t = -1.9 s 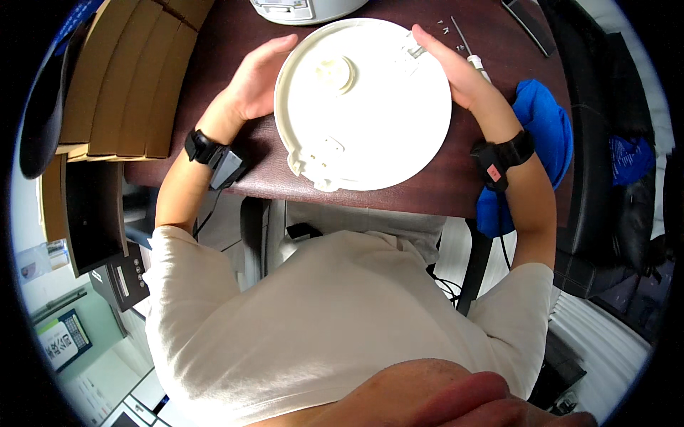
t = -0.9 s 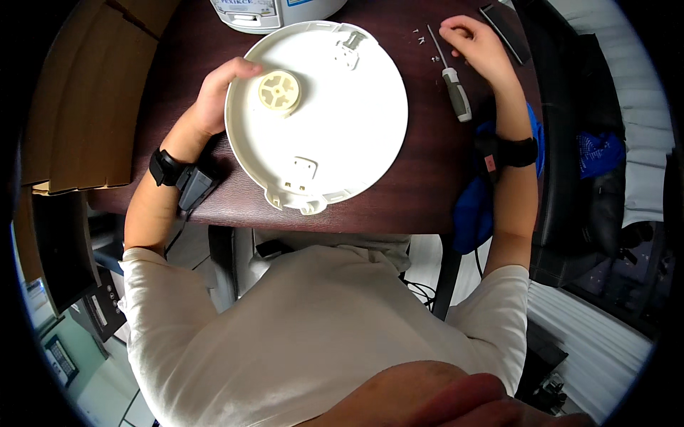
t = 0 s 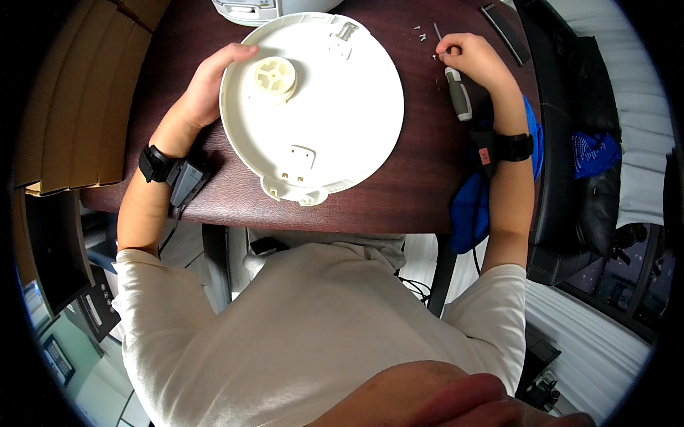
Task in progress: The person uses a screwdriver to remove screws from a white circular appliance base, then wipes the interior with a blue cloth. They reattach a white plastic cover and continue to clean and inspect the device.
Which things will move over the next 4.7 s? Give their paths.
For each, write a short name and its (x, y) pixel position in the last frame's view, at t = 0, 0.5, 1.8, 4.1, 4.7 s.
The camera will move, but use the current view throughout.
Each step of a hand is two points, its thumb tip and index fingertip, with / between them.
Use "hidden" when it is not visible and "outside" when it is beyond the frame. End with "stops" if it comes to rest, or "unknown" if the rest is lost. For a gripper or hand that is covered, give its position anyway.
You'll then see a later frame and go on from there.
screwdriver with gray and white handle: (451, 73) (451, 73) (451, 73) (486, 46) (445, 40)
left hand: (250, 45)/(275, 62) (249, 47)/(273, 62) (250, 48)/(276, 63) (257, 47)/(284, 63) (257, 41)/(277, 48)
right hand: (444, 55)/(443, 52) (435, 37)/(436, 42) (438, 51)/(438, 52) (473, 56)/(477, 62) (436, 47)/(440, 49)

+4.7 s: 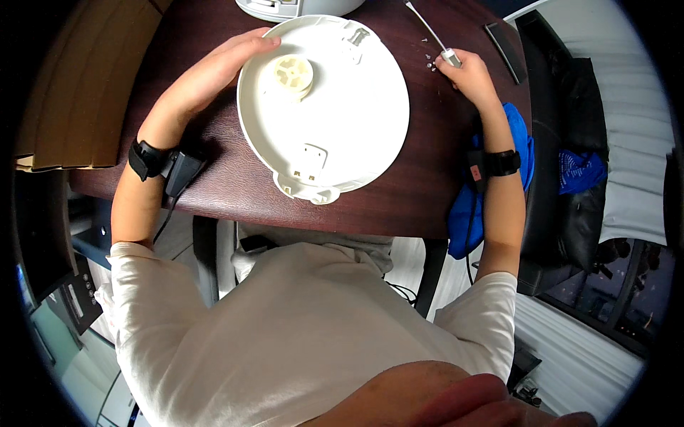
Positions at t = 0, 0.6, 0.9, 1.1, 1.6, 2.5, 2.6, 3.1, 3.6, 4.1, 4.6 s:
screwdriver with gray and white handle: (448, 54) (507, 36) (504, 9) outside outside (423, 4) (422, 4) (429, 5) (436, 12) (437, 8) (436, 3)
small metal screw: hidden (479, 47) (469, 36) (460, 19) outside hidden hidden hidden hidden hidden hidden
left hand: (275, 36)/(290, 45) (298, 42)/(292, 16) (467, 28)/(474, 9) (452, 15)/(463, 1) (440, 8)/outside unknown
right hand: (438, 60)/(441, 63) (491, 40)/(477, 47) (487, 19)/(465, 36) (473, 0)/(454, 28) outside/(435, 23) (399, 12)/(419, 12) (400, 12)/(421, 10) (405, 11)/(423, 6) (415, 20)/(418, 26) (415, 15)/(443, 9) (416, 13)/outside

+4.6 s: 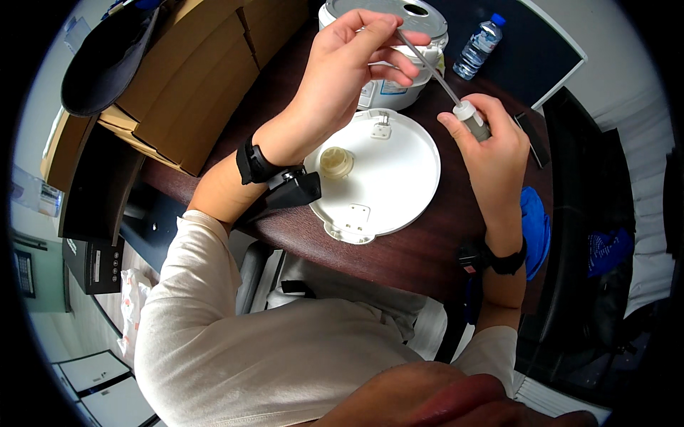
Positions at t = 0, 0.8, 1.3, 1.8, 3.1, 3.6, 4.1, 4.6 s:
white round plastic lid: (371, 174) (371, 174) (371, 174) (368, 176) (372, 188) (371, 194) stops
screwdriver with gray and white handle: (461, 107) (464, 108) (471, 105) (451, 142) (465, 188) stops
small metal screw: hidden hidden (411, 9) (389, 86) (420, 141) (412, 143) (409, 146) (413, 143)
left hand: (388, 18)/(405, 26) (387, 15)/(406, 24) (379, 9)/(406, 24) (355, 125)/(343, 114) (369, 124)/(386, 139) (366, 128)/(385, 143) (369, 130)/(384, 146) (373, 129)/(391, 148)
right hand: (445, 117)/(469, 104) (446, 119)/(469, 105) (454, 117)/(472, 103) (443, 150)/(444, 150) (471, 188)/(460, 184) (468, 192)/(456, 186) stops

